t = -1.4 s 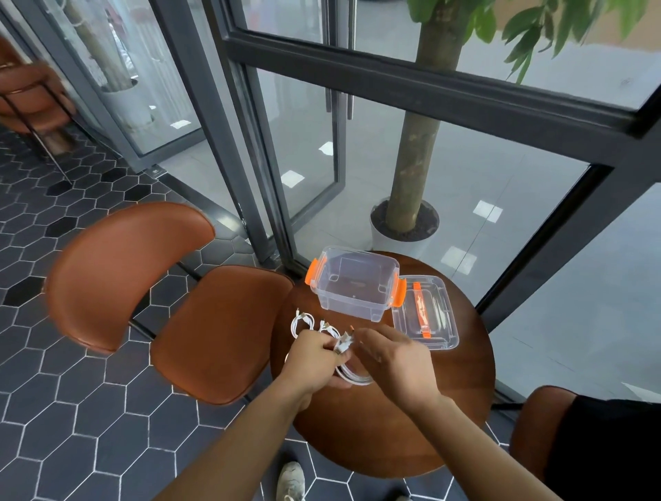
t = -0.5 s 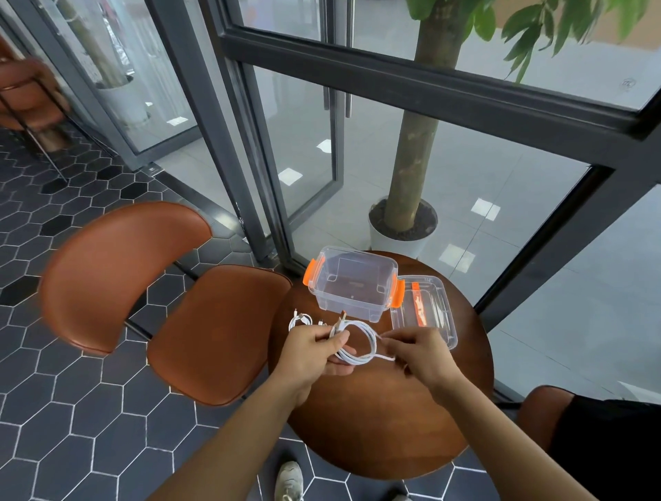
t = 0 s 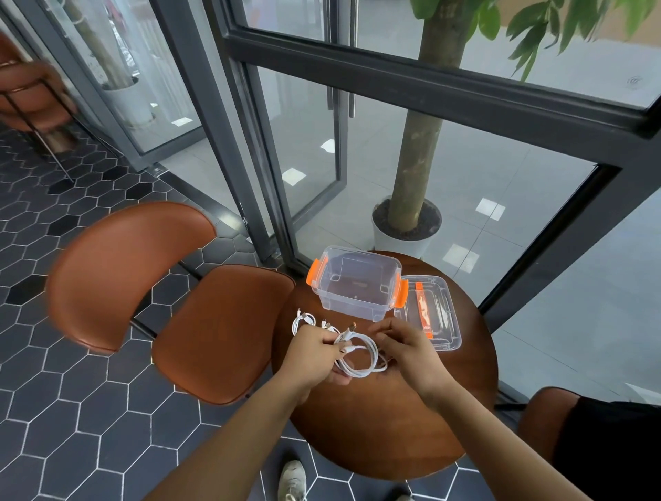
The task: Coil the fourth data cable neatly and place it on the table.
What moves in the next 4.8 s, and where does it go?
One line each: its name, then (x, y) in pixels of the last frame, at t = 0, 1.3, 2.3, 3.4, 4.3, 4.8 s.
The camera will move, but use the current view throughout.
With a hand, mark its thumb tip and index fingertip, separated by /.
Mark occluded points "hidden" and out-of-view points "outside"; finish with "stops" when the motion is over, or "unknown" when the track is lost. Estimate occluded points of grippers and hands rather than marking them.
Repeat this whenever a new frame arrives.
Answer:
white data cable: (357, 354) (365, 361) (365, 367) (359, 363) (357, 364) (354, 370)
left hand: (346, 346)/(353, 348) (361, 339)/(369, 335) (355, 344)/(366, 343) (348, 354)/(359, 337) (353, 362)/(353, 340) (345, 357)/(350, 344)
right hand: (378, 336)/(369, 337) (374, 353)/(372, 359) (375, 350)/(368, 354) (381, 333)/(366, 348) (373, 339)/(363, 354) (370, 346)/(359, 358)

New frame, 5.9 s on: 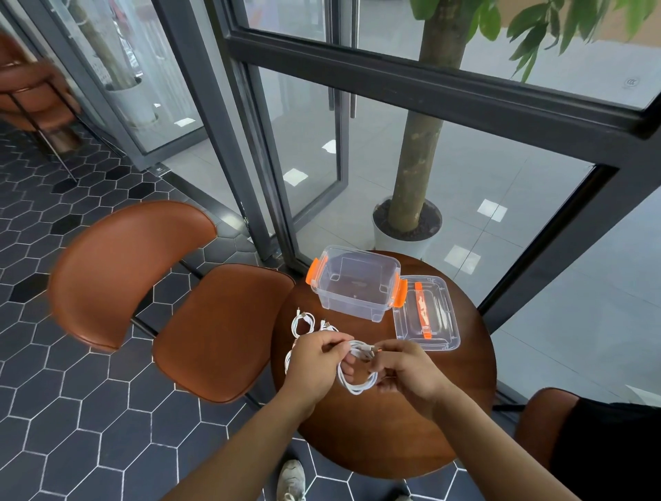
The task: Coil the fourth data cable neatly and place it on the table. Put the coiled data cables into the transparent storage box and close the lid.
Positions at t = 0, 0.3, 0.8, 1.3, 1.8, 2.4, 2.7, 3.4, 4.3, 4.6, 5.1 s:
white data cable: (357, 368) (355, 362) (355, 360) (351, 367) (355, 370) (366, 371) (364, 366) (332, 345) (337, 324) (348, 308) (388, 294)
white data cable: (288, 361) (288, 361) (288, 361) (288, 361) (288, 361) (288, 361) (288, 361) (291, 345) (290, 339) (298, 309) (344, 286)
left hand: (343, 344)/(353, 339) (343, 344)/(352, 338) (350, 345)/(354, 332) (346, 354)/(352, 341) (344, 355)/(348, 336) (316, 375)/(320, 361) (297, 387)/(301, 378) (292, 356)/(281, 353) (279, 351)/(282, 348) (287, 316)/(288, 313) (329, 293)/(328, 286)
right hand: (370, 368)/(363, 365) (361, 359)/(355, 356) (357, 354)/(359, 351) (367, 342)/(355, 359) (367, 369)/(366, 362) (380, 368)/(377, 366) (374, 363)/(373, 360) (341, 341)/(341, 336) (348, 320)/(345, 315) (360, 306)/(358, 301) (401, 297)/(397, 289)

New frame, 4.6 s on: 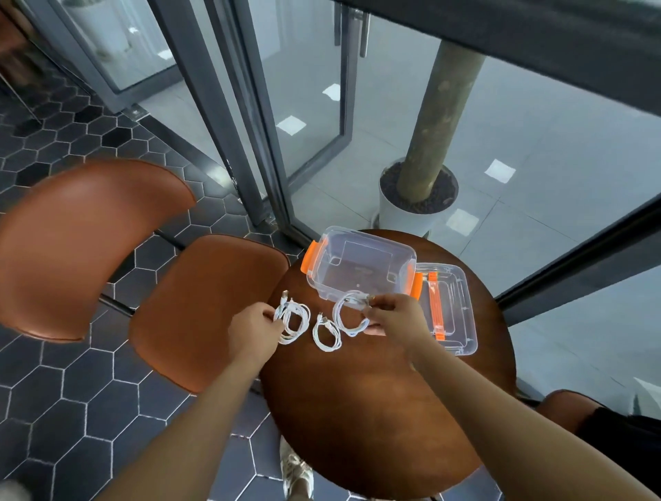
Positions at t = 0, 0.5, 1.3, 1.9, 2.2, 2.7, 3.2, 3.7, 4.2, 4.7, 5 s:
white data cable: (352, 313) (396, 299) (377, 277) (372, 294) (369, 295) (367, 292) (368, 285) stops
white data cable: (290, 321) (343, 295) (338, 266) (349, 285) (351, 289) (352, 288) (352, 284) (343, 284) stops
left hand: (277, 321)/(278, 316) (330, 296)/(329, 287) (323, 255)/(326, 250) (341, 266)/(342, 266) (341, 265)/(342, 267) (346, 272)/(349, 262) (348, 274)/(352, 257) (306, 285)/(302, 276) (288, 316)/(279, 311) (286, 314)/(283, 312) (279, 323)/(279, 322)
right hand: (367, 314)/(366, 306) (420, 306)/(416, 295) (393, 265)/(383, 266) (383, 274)/(377, 270) (380, 271)/(375, 270) (377, 273)/(374, 270) (376, 272)/(373, 265) (341, 273)/(337, 272) (332, 323)/(333, 322) (338, 323)/(337, 320) (350, 330)/(348, 327)

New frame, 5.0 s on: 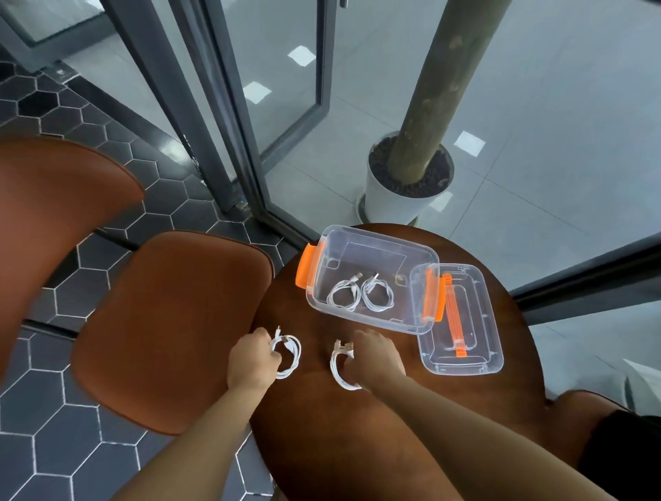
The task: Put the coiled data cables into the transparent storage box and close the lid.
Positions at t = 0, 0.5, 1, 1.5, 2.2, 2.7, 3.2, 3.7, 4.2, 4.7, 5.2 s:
white data cable: (286, 354) (311, 317) (357, 282) (353, 262) (358, 287) (356, 289) (358, 290) (351, 288) (344, 286) stops
white data cable: (346, 367) (382, 347) (419, 298) (404, 287) (379, 291) (376, 291) (381, 291) (386, 292) stops
left hand: (269, 352)/(269, 349) (298, 313)/(296, 306) (345, 273)/(336, 265) (343, 253)/(334, 252) (337, 255)/(346, 248) (344, 266)/(348, 266) (356, 280)/(358, 264) (388, 271)/(385, 248) (472, 284)/(469, 268) (488, 289)/(488, 279) (460, 285)/(460, 265)
right hand: (359, 357)/(356, 351) (386, 331)/(383, 317) (426, 290)/(428, 277) (413, 278)/(412, 270) (394, 272)/(383, 271) (392, 277)/(386, 274) (397, 274)/(383, 268) (419, 281)/(413, 263) (509, 320)/(497, 311) (500, 373)/(500, 378) (494, 359)/(499, 364)

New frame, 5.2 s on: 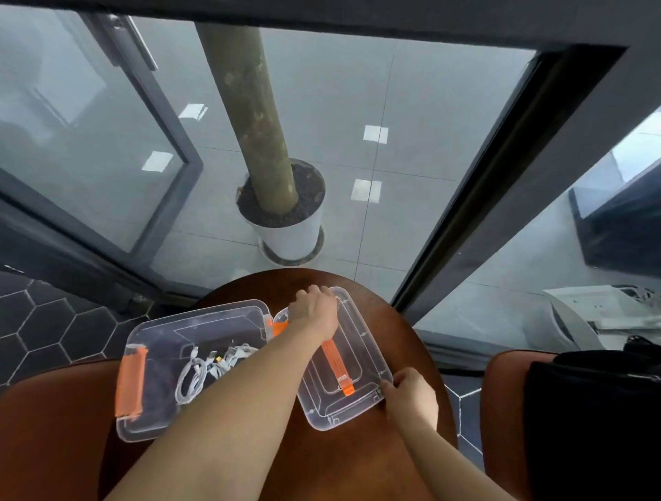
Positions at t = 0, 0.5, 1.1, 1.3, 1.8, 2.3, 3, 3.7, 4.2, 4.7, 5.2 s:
clear lid with orange handle: (334, 357) (349, 358) (339, 347) (310, 351) (203, 376) (160, 376) (195, 357) (207, 361) stops
left hand: (324, 317)/(320, 293) (333, 298)/(331, 284) (248, 265)/(271, 286) (211, 298)/(211, 305) (82, 434)/(81, 384) (49, 413)/(53, 386) (111, 369)/(125, 382) (129, 380)/(124, 372) (130, 382)/(131, 382) (136, 377)/(132, 382) (136, 386)/(132, 381)
right hand: (384, 381)/(390, 384) (405, 376)/(400, 395) (413, 372)/(416, 365) (393, 407)/(390, 389) (304, 363)/(316, 345) (252, 373)/(241, 366) (262, 344)/(265, 327) (259, 355)/(272, 330) (263, 356)/(283, 343) (262, 356)/(285, 336) (261, 353)/(285, 329)

